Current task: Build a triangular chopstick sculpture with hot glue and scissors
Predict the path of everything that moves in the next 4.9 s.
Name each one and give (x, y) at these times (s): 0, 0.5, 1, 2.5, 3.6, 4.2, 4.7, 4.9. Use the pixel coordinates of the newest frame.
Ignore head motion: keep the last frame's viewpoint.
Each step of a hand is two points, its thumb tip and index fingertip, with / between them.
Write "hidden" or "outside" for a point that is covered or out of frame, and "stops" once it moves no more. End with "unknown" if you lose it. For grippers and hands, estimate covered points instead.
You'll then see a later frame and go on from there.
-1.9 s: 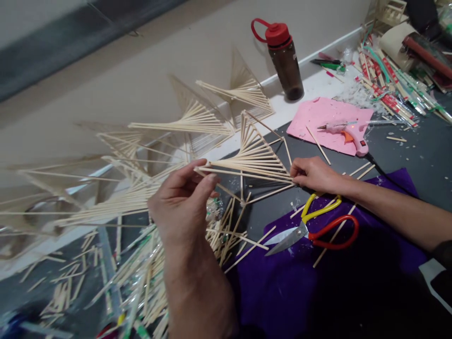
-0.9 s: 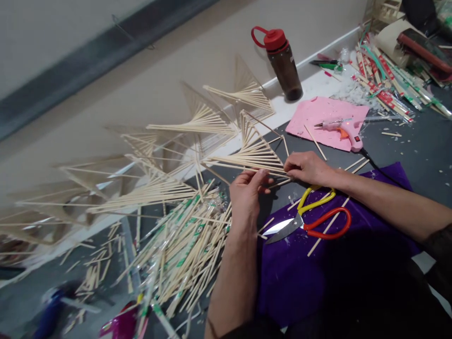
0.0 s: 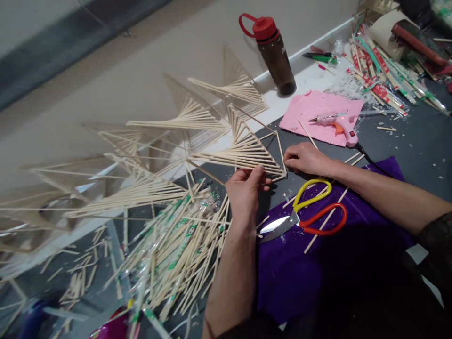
pink hot glue gun: (340, 124) (340, 124) (340, 124) (340, 124) (313, 145) (306, 162) stops
right hand: (287, 163)/(284, 167) (286, 170)/(281, 172) (284, 174)/(279, 174) (323, 120)/(323, 124) (323, 175)/(316, 156) (311, 179)/(314, 180) (310, 178)/(309, 173) (308, 179)/(307, 172)

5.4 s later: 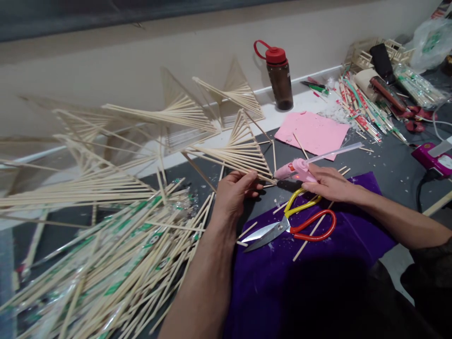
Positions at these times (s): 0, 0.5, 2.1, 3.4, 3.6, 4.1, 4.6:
pink hot glue gun: (298, 170) (309, 157) (339, 147) stops
right hand: (303, 186)/(295, 178) (312, 170)/(308, 169) (283, 182)/(279, 179) (276, 181)/(273, 179) (275, 179)/(272, 178) (279, 178)/(272, 177) (279, 178)/(271, 177)

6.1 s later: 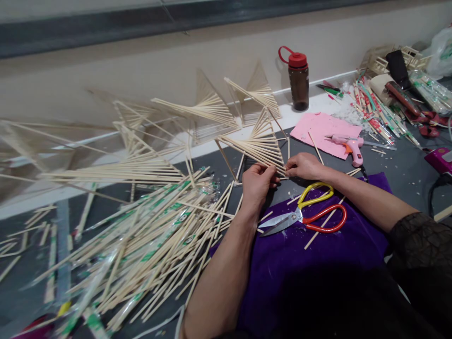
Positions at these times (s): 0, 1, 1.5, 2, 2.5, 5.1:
left hand: (277, 168)/(273, 169) (277, 168)/(273, 169) (277, 168)/(274, 169) (276, 168)/(273, 170) (258, 163)/(254, 169) unknown

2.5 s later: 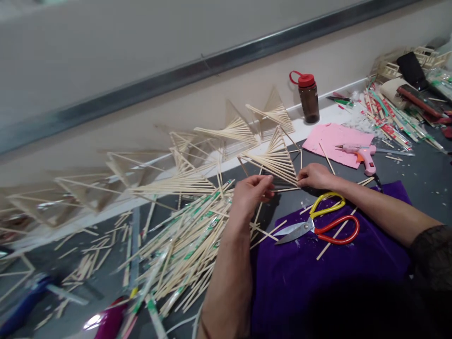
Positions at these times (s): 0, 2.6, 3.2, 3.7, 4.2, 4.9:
right hand: (299, 184)/(298, 183) (299, 185)/(296, 185) (302, 181)/(298, 182) (303, 184)/(297, 183) (308, 152)/(308, 155) (314, 141)/(316, 143)

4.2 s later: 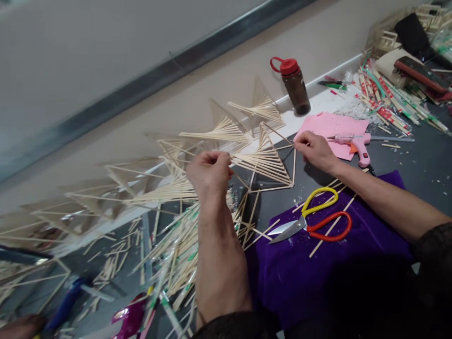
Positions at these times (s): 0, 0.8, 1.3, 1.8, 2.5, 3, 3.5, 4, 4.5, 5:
triangular chopstick sculpture: (266, 161) (260, 169) (266, 164) (269, 166) (269, 169) (265, 169) stops
right hand: (296, 147)/(296, 150) (298, 137)/(302, 137) (296, 144)/(291, 140) (299, 139)/(294, 138) (249, 141)/(250, 143) (245, 138)/(247, 142) (248, 143)/(250, 144) (244, 147)/(254, 146) stops

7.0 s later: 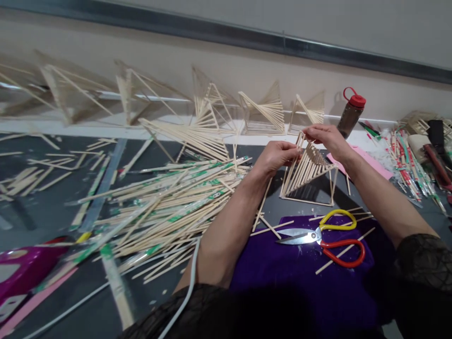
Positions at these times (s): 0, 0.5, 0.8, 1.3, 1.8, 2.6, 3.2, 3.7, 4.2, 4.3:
pink hot glue gun: hidden hidden hidden hidden (380, 187) (417, 162) (350, 131) (345, 130) stops
right hand: (306, 130)/(303, 136) (302, 132)/(304, 139) (303, 133)/(305, 139) (351, 133)/(349, 131) (401, 182)/(401, 187) (408, 176)/(410, 172) (346, 144)/(342, 140) (342, 140)/(339, 146) (341, 141)/(341, 148) (340, 141)/(342, 148)

